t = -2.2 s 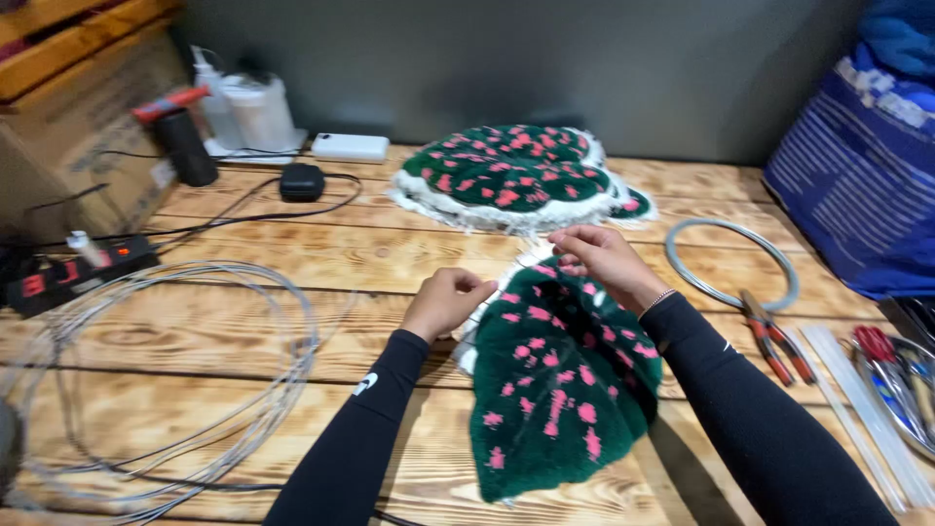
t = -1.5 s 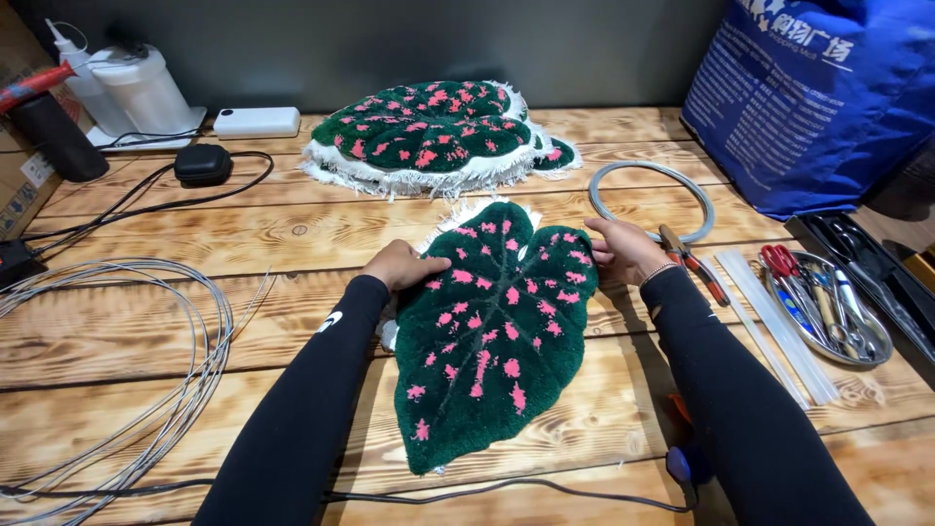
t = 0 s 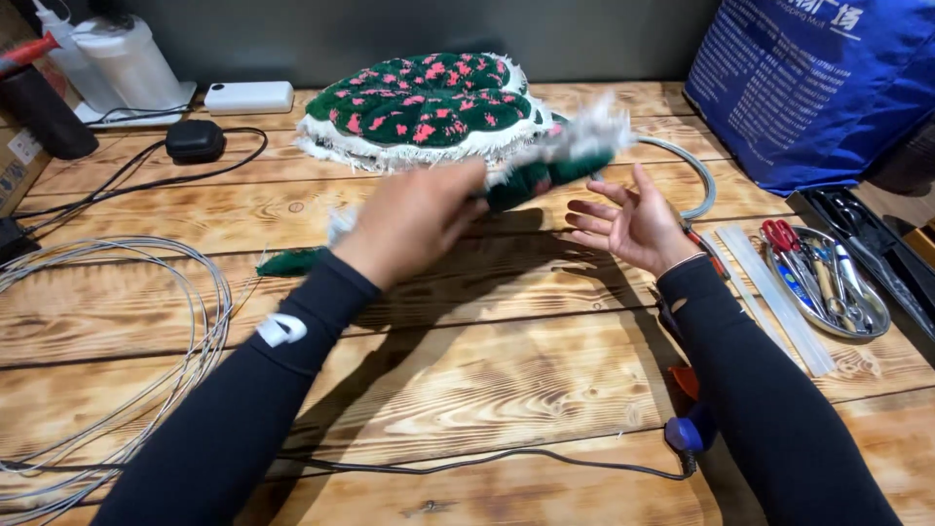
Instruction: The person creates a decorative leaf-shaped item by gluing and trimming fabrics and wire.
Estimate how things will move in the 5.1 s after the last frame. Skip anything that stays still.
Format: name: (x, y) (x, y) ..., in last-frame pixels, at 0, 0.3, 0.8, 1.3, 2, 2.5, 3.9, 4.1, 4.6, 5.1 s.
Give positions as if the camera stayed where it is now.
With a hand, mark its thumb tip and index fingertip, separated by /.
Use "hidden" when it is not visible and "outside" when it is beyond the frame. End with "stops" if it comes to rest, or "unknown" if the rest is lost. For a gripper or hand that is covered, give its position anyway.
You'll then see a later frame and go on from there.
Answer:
green tufted leaf with pink spots: (504, 187) (467, 276) (465, 289) (470, 299) (446, 288) (446, 288) (437, 313) (435, 314) (441, 301) (438, 300)
blue hot glue gun: (692, 409) (692, 409) (692, 409) (718, 349) (581, 245) (535, 211) (478, 265) (474, 269) (476, 270) (481, 261)
left hand: (483, 206)/(466, 192) (507, 332)/(514, 322) (526, 367)/(505, 337) (439, 248)/(430, 238) (609, 336)/(606, 327) (585, 294)/(587, 294) (308, 336)/(287, 302) (308, 329)/(291, 298) (335, 276)/(328, 267) (344, 265)/(337, 272)
right hand: (637, 164)/(586, 185) (629, 184)/(595, 215) (633, 223)/(625, 232) (681, 341)/(704, 311) (553, 250)/(558, 206) (603, 255)/(606, 277) (532, 263)/(537, 295) (527, 267)/(537, 302) (529, 271)/(539, 310) (532, 267)/(530, 298)

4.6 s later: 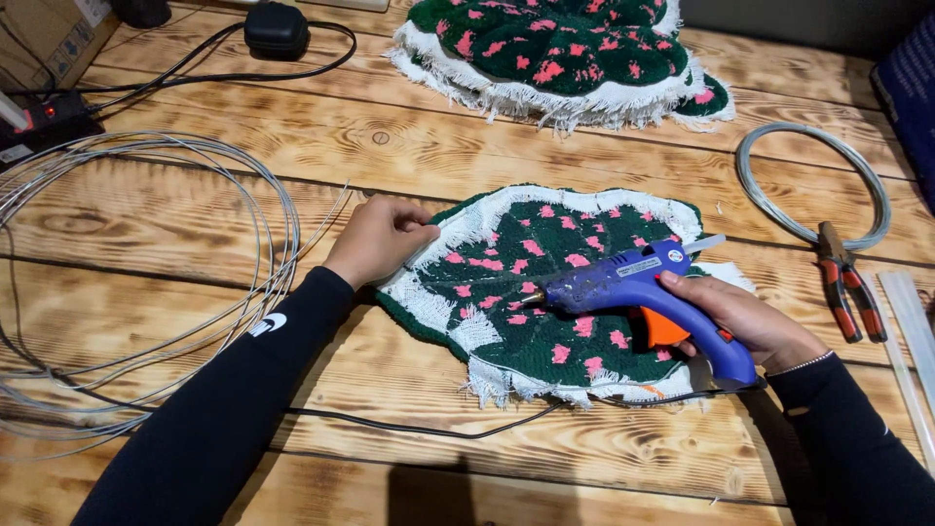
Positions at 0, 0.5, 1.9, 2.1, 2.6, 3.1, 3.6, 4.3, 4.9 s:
green tufted leaf with pink spots: (548, 286) (541, 284) (539, 287) (541, 285) (526, 293) (522, 292) (529, 292) (530, 296) (551, 302)
left hand: (435, 235)/(426, 221) (446, 223)/(433, 227) (494, 190)/(497, 186) (500, 197)/(504, 189) (506, 167)/(516, 184) (513, 177)/(528, 183) (507, 210)/(527, 196) (490, 201)/(482, 198) (408, 283)/(406, 255)
right hand: (666, 277)/(664, 323) (673, 273)/(654, 306) (672, 274)/(654, 300) (672, 273)/(656, 300) (667, 283)/(653, 315) (674, 284)/(663, 308) (674, 282)/(659, 305) (674, 280)/(656, 302) (665, 284)/(667, 313)

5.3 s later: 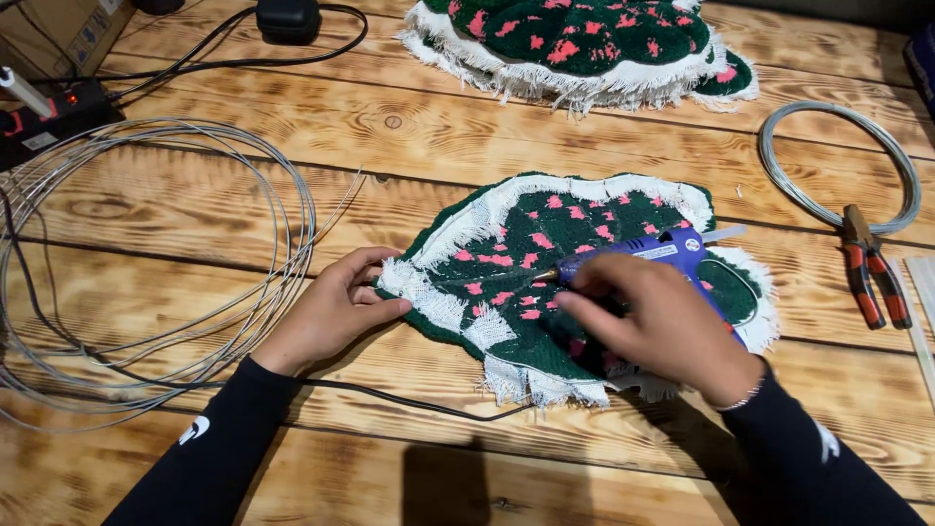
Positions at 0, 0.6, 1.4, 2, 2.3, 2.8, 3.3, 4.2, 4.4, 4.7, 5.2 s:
small metal scissors: hidden hidden hidden hidden hidden hidden hidden outside (817, 221) (576, 267) (497, 288)
left hand: (406, 306)/(406, 259) (406, 323)/(404, 250) (381, 294)/(387, 276) (380, 292)/(382, 278) (379, 287)/(381, 282) (390, 274)/(390, 267) (566, 239)/(566, 238) (523, 222)/(525, 207) (470, 217)/(467, 198) (422, 288)/(419, 265) (407, 280)/(407, 272)
right hand: (564, 306)/(581, 294) (427, 313)/(422, 302) (391, 283)/(393, 269) (402, 285)/(408, 278) (381, 285)/(384, 266) (562, 235)/(559, 225) outside outside (798, 248)/(778, 250) (574, 300)/(566, 300) (520, 332)/(508, 325)

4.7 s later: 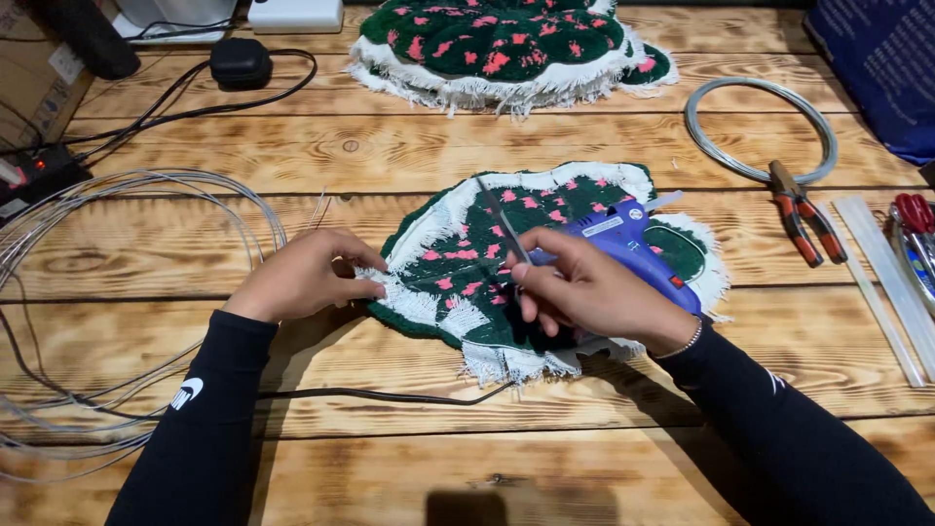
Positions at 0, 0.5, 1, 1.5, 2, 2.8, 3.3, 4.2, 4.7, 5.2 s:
small metal scissors: (514, 245) (450, 277) (441, 305) (437, 308) (433, 309) stops
left hand: (383, 289)/(379, 270) (368, 283)/(368, 277) (366, 283)/(367, 278) (362, 293)/(362, 287) (367, 285)/(371, 261) (370, 279)/(372, 255) (368, 277)/(370, 253) stops
right hand: (516, 274)/(511, 277) (475, 313)/(465, 310) (471, 342)/(482, 308) (469, 335)/(475, 307) (463, 337)/(472, 311) (460, 338)/(472, 310) (458, 339)/(475, 312) (462, 330)/(471, 308) (453, 336)/(470, 313) (451, 341)/(469, 315)

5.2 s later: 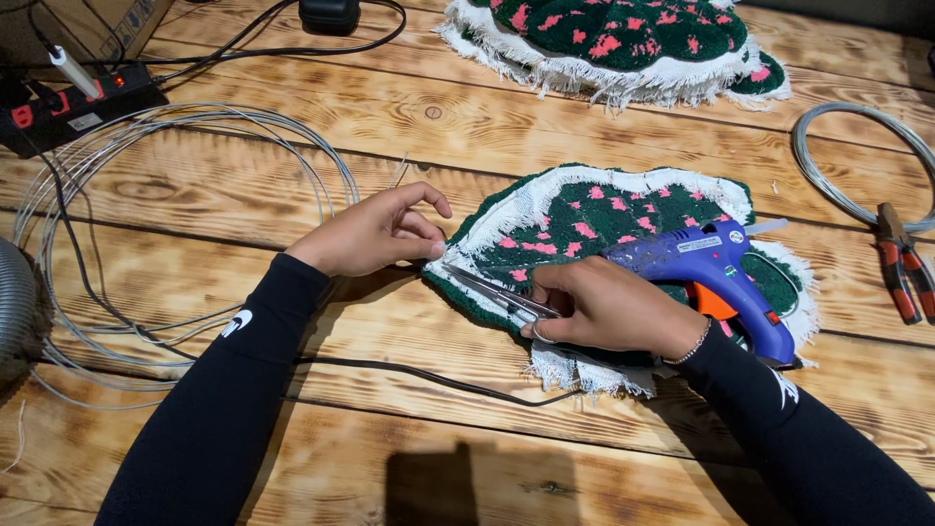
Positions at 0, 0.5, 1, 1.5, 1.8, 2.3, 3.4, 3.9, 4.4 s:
green tufted leaf with pink spots: (611, 275) (612, 274) (610, 276) (609, 278) (606, 278) (586, 276) stops
small metal scissors: (507, 295) (504, 293) (502, 294) (499, 284) (501, 268) (490, 255) (478, 253) (480, 260) (479, 263)
left hand: (439, 251)/(445, 222) (438, 249)/(445, 216) (440, 249)/(445, 216) (434, 248)/(441, 217) (426, 258)/(434, 224) (418, 258)/(427, 223) (416, 259)/(423, 222) stops
right hand: (528, 336)/(548, 311) (524, 328)/(541, 307) (522, 334)/(547, 308) (536, 313)/(549, 287) (533, 292)/(546, 264) (527, 271)/(536, 248) (518, 270)/(511, 245) (520, 279)/(511, 245) (521, 277)/(515, 253)

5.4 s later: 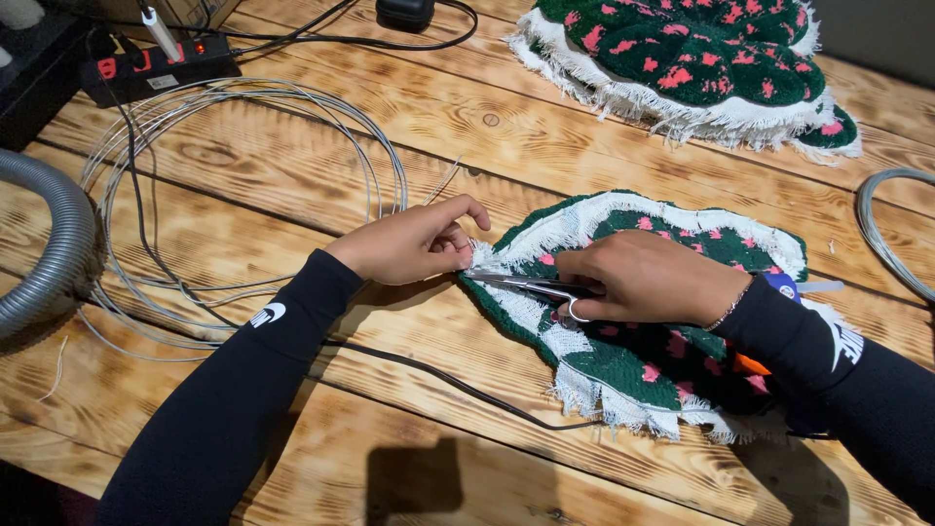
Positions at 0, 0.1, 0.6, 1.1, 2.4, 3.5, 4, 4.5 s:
left hand: (469, 263)/(483, 232) (469, 263)/(483, 232) (465, 269)/(480, 227) (470, 265)/(482, 230) (466, 267)/(478, 233) (467, 273)/(470, 236) (466, 264)/(463, 234) (465, 263)/(460, 232)
right hand: (564, 318)/(568, 289) (567, 314)/(568, 288) (571, 317)/(574, 291) (565, 313)/(570, 297) (569, 324)/(577, 296) (566, 331)/(572, 305) stops

